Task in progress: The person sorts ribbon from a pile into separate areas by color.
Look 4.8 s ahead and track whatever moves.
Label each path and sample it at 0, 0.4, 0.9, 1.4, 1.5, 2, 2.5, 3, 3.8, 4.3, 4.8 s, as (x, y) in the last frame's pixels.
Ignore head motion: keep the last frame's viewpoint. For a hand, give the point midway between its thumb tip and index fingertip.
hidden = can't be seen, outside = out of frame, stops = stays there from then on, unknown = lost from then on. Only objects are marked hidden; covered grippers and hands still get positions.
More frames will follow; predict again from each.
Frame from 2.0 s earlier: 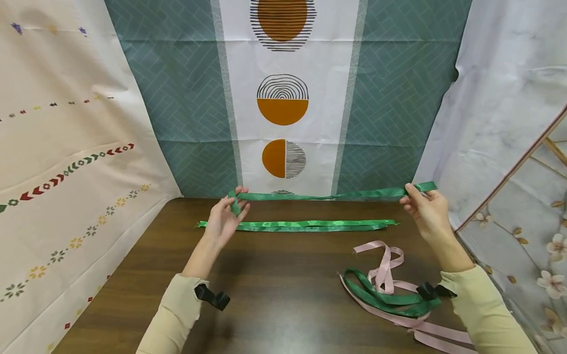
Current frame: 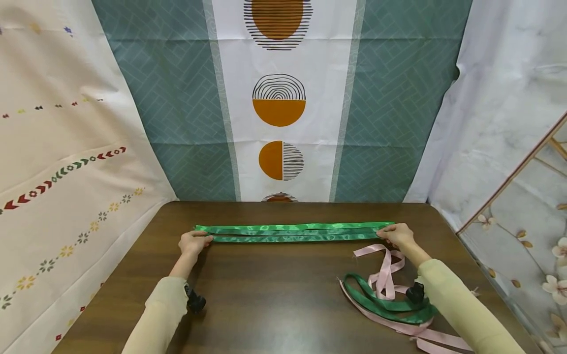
left hand: (206, 235) (207, 234) (207, 229) (208, 229) (208, 230) (212, 229) (215, 231) (221, 232) (227, 235) (244, 243) (252, 246)
right hand: (377, 235) (386, 233) (390, 228) (389, 226) (389, 225) (391, 222) (391, 220) (388, 220) (387, 220) (376, 227) (366, 238)

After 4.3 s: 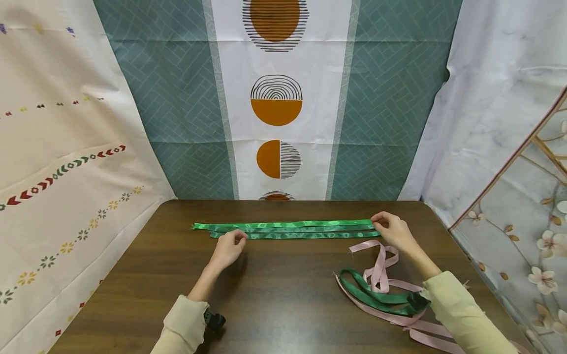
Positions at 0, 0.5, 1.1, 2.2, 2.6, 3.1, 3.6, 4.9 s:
dark green satin ribbon: (387, 303) (387, 303) (387, 303) (387, 303) (382, 302) (372, 288) (352, 296) (289, 228)
left hand: (243, 240) (250, 242) (263, 246) (293, 260) (311, 267) (337, 253) (327, 234) (206, 239)
right hand: (371, 223) (361, 234) (358, 244) (351, 271) (348, 271) (343, 250) (336, 236) (352, 220)

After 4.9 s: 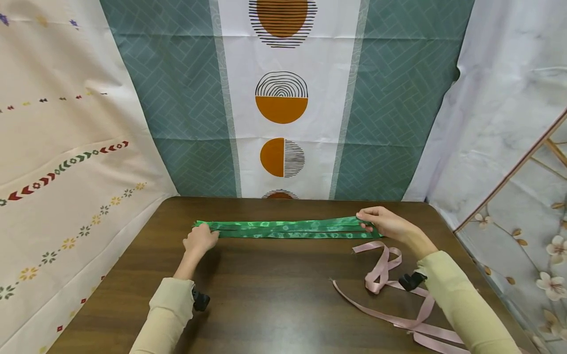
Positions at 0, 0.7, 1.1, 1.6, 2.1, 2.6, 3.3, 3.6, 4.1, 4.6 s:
dark green satin ribbon: (292, 228) (295, 241) stops
left hand: (209, 237) (211, 243) (214, 243) (213, 242) (205, 240) (202, 234) (210, 225) (214, 225) (223, 227) (231, 229)
right hand: (357, 221) (366, 244) (381, 242) (386, 239) (391, 234) (386, 231) (385, 230) (386, 228) (386, 220) (382, 218)

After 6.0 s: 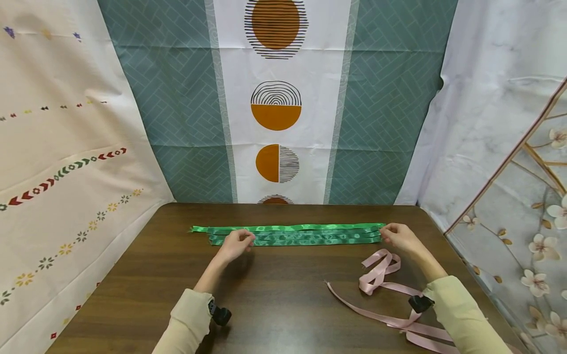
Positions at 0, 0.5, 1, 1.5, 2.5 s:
left hand: (251, 238) (263, 242) (278, 243) (290, 249) (342, 234)
right hand: (379, 233) (379, 237) (381, 244) (382, 253) (342, 222)

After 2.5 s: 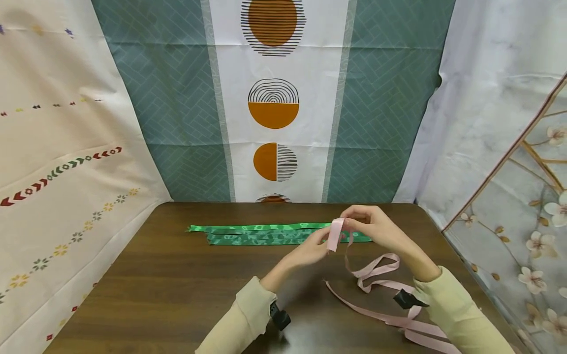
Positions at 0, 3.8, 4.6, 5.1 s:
pink satin ribbon: (368, 282) (292, 257) stops
left hand: (341, 233) (142, 255) (155, 238) (160, 238)
right hand: (340, 221) (434, 256) (419, 234) (417, 232)

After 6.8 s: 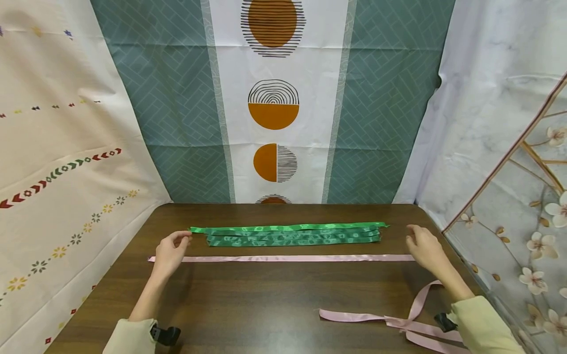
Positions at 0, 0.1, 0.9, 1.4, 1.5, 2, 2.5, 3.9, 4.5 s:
pink satin ribbon: (436, 331) (436, 331) (436, 331) (436, 331) (436, 331) (436, 331) (436, 331) (436, 331) (416, 329)
left hand: (186, 236) (189, 237) (213, 244) (220, 245) (223, 245) (243, 253) (254, 255) (306, 293) (341, 315)
right hand: (406, 234) (404, 233) (395, 234) (389, 242) (388, 244) (381, 258) (378, 268) (376, 310) (374, 319)

